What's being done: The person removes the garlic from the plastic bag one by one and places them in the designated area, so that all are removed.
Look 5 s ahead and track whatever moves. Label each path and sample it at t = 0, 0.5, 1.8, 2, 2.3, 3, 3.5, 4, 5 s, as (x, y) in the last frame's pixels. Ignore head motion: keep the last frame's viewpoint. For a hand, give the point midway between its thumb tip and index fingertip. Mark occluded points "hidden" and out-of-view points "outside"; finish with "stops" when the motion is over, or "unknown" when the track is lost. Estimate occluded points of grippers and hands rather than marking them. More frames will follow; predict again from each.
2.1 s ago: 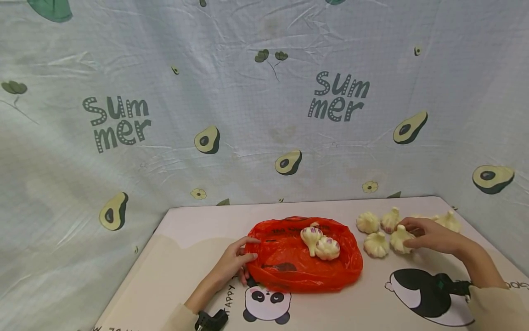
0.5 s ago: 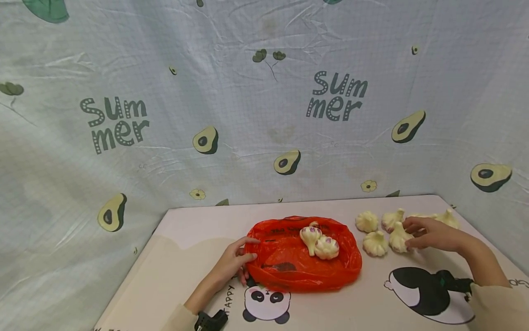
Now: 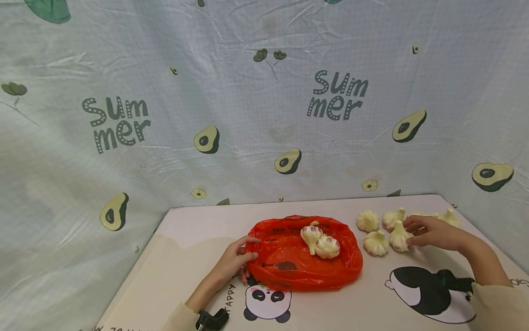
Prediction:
white garlic bulb: (311, 235) (311, 235) (311, 235) (311, 235) (311, 235) (311, 235) (309, 237) (306, 240) (298, 243)
right hand: (400, 234) (400, 229) (365, 218) (355, 219) (336, 220) (308, 227) (305, 232) (301, 236) (291, 245)

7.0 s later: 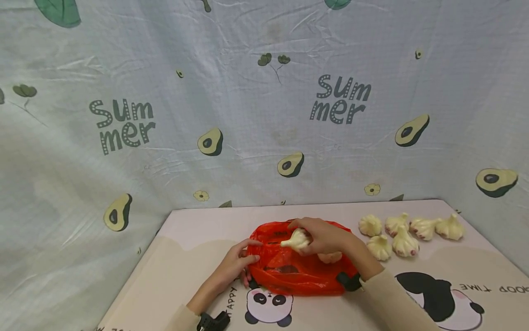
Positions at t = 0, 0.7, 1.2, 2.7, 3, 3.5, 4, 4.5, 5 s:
white garlic bulb: (298, 240) (299, 234) (303, 228) (315, 219) (319, 217) (322, 214) (331, 213) (348, 211) (372, 209)
right hand: (290, 242) (292, 237) (294, 232) (306, 222) (309, 219) (312, 218) (321, 214) (338, 213) (363, 211)

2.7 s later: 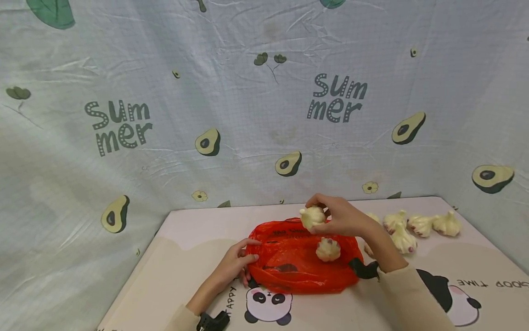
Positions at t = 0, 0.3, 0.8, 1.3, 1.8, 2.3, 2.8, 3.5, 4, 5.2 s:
white garlic bulb: (313, 218) (317, 215) (320, 213) (329, 211) (346, 209) (370, 207) (396, 207) (426, 218) (437, 228) (433, 243)
right hand: (304, 221) (307, 218) (310, 216) (319, 213) (336, 211) (360, 209) (387, 207) (418, 217) (426, 227) (426, 241)

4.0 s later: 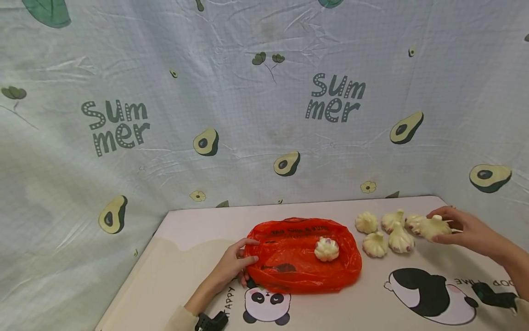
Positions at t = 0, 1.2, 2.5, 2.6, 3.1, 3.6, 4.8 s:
white garlic bulb: (435, 228) (431, 243) stops
right hand: (424, 227) (424, 241) (425, 237) (425, 236) (420, 227) (397, 217) (326, 224)

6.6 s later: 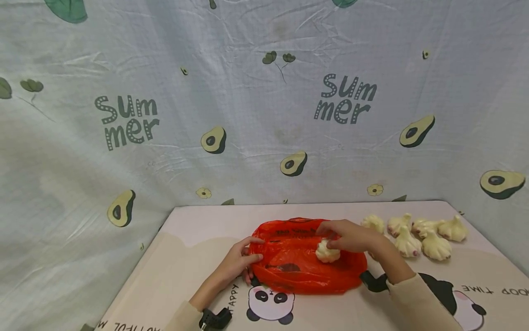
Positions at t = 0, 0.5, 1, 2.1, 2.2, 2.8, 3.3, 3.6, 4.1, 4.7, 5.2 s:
white garlic bulb: (328, 251) (326, 252) (322, 253) (320, 244) (319, 243) (319, 236) (320, 231) (319, 229) (319, 229) (322, 225) (324, 221)
right hand: (318, 243) (311, 244) (309, 250) (307, 245) (306, 244) (307, 234) (310, 232) (310, 230) (309, 231) (312, 227) (314, 223)

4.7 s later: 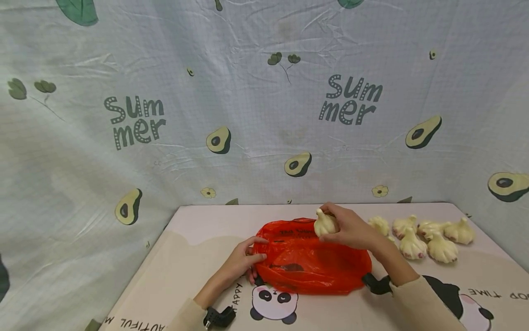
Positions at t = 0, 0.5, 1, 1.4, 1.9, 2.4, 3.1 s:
white garlic bulb: (326, 225) (328, 221) (335, 219) (347, 216) (369, 210) (403, 210) (441, 214)
right hand: (316, 228) (318, 224) (325, 221) (336, 218) (359, 212) (394, 211) (430, 213)

